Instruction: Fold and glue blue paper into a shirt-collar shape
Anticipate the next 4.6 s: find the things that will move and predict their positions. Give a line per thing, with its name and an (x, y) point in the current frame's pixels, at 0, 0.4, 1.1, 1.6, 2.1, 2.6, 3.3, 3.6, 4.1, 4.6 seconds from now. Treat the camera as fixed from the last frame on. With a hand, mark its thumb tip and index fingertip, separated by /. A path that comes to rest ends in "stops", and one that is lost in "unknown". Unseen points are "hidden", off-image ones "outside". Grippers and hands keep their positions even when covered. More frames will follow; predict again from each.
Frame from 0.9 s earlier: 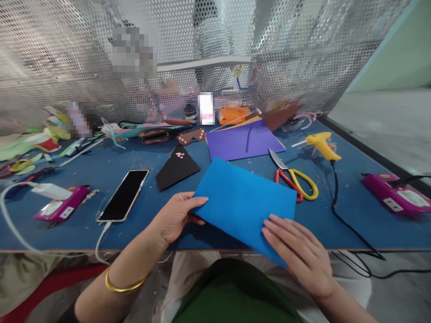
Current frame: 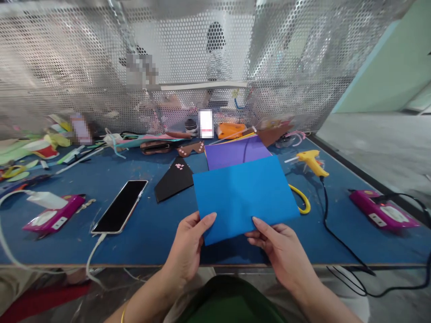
blue paper sheet: (244, 198) (246, 208) (250, 212) (242, 210) (241, 210) (254, 213) (256, 222) (260, 228) (254, 239) (241, 227)
left hand: (217, 210)/(217, 209) (207, 194)/(210, 196) (201, 191)/(205, 202) (201, 187)/(203, 194) (201, 185)/(203, 192) (207, 197)/(204, 203) (208, 209)/(210, 209) (205, 213)/(213, 206) (214, 227)/(216, 227) (224, 222)/(218, 224)
right hand: (250, 219)/(252, 225) (250, 232)/(256, 239) (256, 231)/(258, 236) (261, 230)/(265, 243) (259, 232)/(260, 241) (277, 235)/(279, 245) (277, 237)/(287, 262) (279, 238)/(291, 267) (277, 229)/(300, 255) (276, 232)/(260, 223)

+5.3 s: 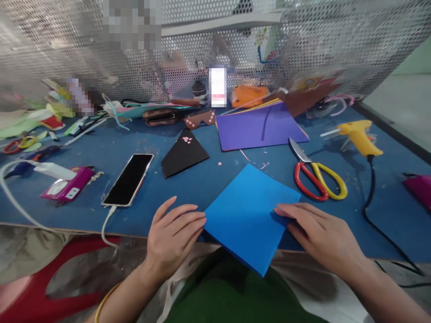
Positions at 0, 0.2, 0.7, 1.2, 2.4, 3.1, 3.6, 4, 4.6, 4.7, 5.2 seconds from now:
blue paper sheet: (252, 214) (252, 219) (250, 205) (248, 194) (247, 195) (246, 196) (245, 193) (246, 193) (249, 192) stops
left hand: (201, 224)/(210, 224) (203, 224)/(209, 225) (204, 218)/(209, 224) (207, 212)/(202, 219) (207, 211)/(198, 221) (199, 211)/(197, 220) (192, 218)/(201, 211) (199, 213)/(213, 211) (222, 224)/(224, 211) (241, 243)/(242, 211) (257, 267)/(244, 210)
right hand: (290, 221)/(274, 209) (289, 224)/(275, 213) (290, 211)/(284, 209) (283, 204)/(283, 202) (283, 205)/(284, 196) (283, 205)/(285, 200) (284, 204)/(284, 202) (283, 205)/(284, 203) (282, 205)/(283, 202) (281, 205)/(283, 201) (295, 205)/(291, 201)

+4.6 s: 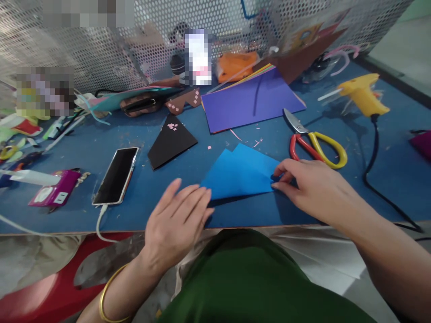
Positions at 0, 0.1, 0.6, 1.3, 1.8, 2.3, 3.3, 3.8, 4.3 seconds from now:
blue paper sheet: (240, 174) (241, 172) (242, 173) (242, 173) (246, 174) (240, 175) (233, 173) stops
left hand: (213, 209)/(215, 196) (234, 225)/(233, 194) (252, 245)/(236, 193) (261, 236)/(245, 191) (238, 195)/(224, 160) (218, 190)/(213, 196) (213, 190)/(206, 194) (213, 187)/(198, 199) (217, 192)/(204, 162)
right hand: (276, 183)/(277, 179) (276, 182)/(277, 179) (289, 180)/(285, 177) (287, 181)/(283, 173) (291, 184)/(281, 186) (285, 184)/(281, 187) (279, 177)/(276, 186) (276, 182)/(278, 186) (275, 182)/(276, 183)

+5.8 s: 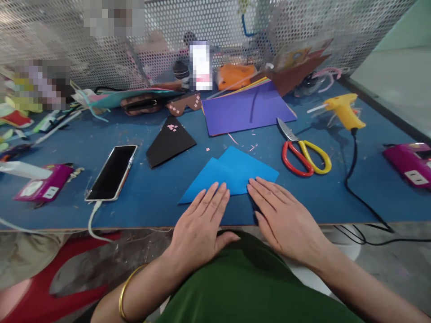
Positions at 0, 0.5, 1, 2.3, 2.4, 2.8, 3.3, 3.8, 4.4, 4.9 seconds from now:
blue paper sheet: (228, 174) (232, 175) (245, 142) (249, 133) (248, 133) (226, 118) (210, 106) (194, 96) (206, 101) (211, 103)
red and yellow handled scissors: (300, 152) (300, 152) (300, 152) (300, 152) (300, 152) (289, 145) (299, 150) (287, 192) (268, 178) (269, 174)
left hand: (244, 237)/(231, 192) (210, 226)/(202, 190) (164, 193)/(138, 171) (251, 155)/(246, 159) (251, 157)/(247, 161) (234, 143)/(232, 151) (222, 137)/(223, 142) (211, 125)/(211, 133) (219, 134)/(222, 137) (221, 135)/(224, 138)

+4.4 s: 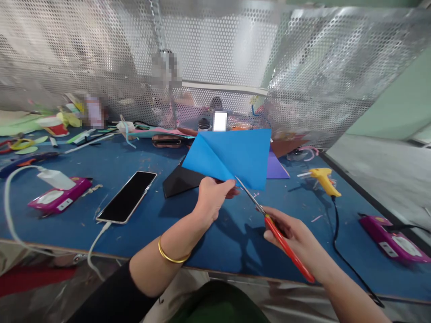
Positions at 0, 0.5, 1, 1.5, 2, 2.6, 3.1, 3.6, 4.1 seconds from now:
blue paper sheet: (230, 157) (233, 159) (236, 159) (238, 160) (237, 162) (238, 161) (245, 165) stops
right hand: (258, 231)/(254, 212) (260, 225)/(253, 210) (261, 226)/(252, 212) (259, 227)/(251, 215) (261, 230)/(252, 220) (267, 234)/(255, 221) (258, 224)/(252, 228) (256, 225)/(249, 223) (258, 228)/(252, 224)

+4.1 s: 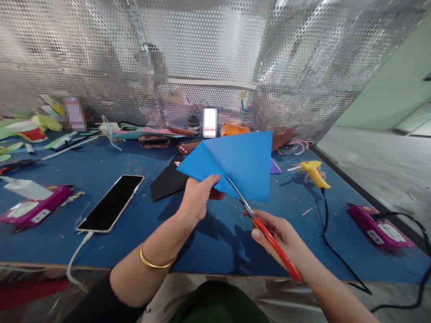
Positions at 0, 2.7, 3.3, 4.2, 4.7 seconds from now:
blue paper sheet: (231, 164) (243, 173) (245, 173) (237, 180) (241, 185)
red and yellow handled scissors: (261, 227) (255, 216) (257, 216) hidden hidden
left hand: (222, 175)/(220, 181) (228, 177)/(220, 175) (230, 174)/(221, 171) (220, 173)/(213, 172) (225, 175)/(218, 175)
right hand: (247, 228)/(243, 223) (240, 214)/(241, 220) (241, 213)/(251, 227) unknown

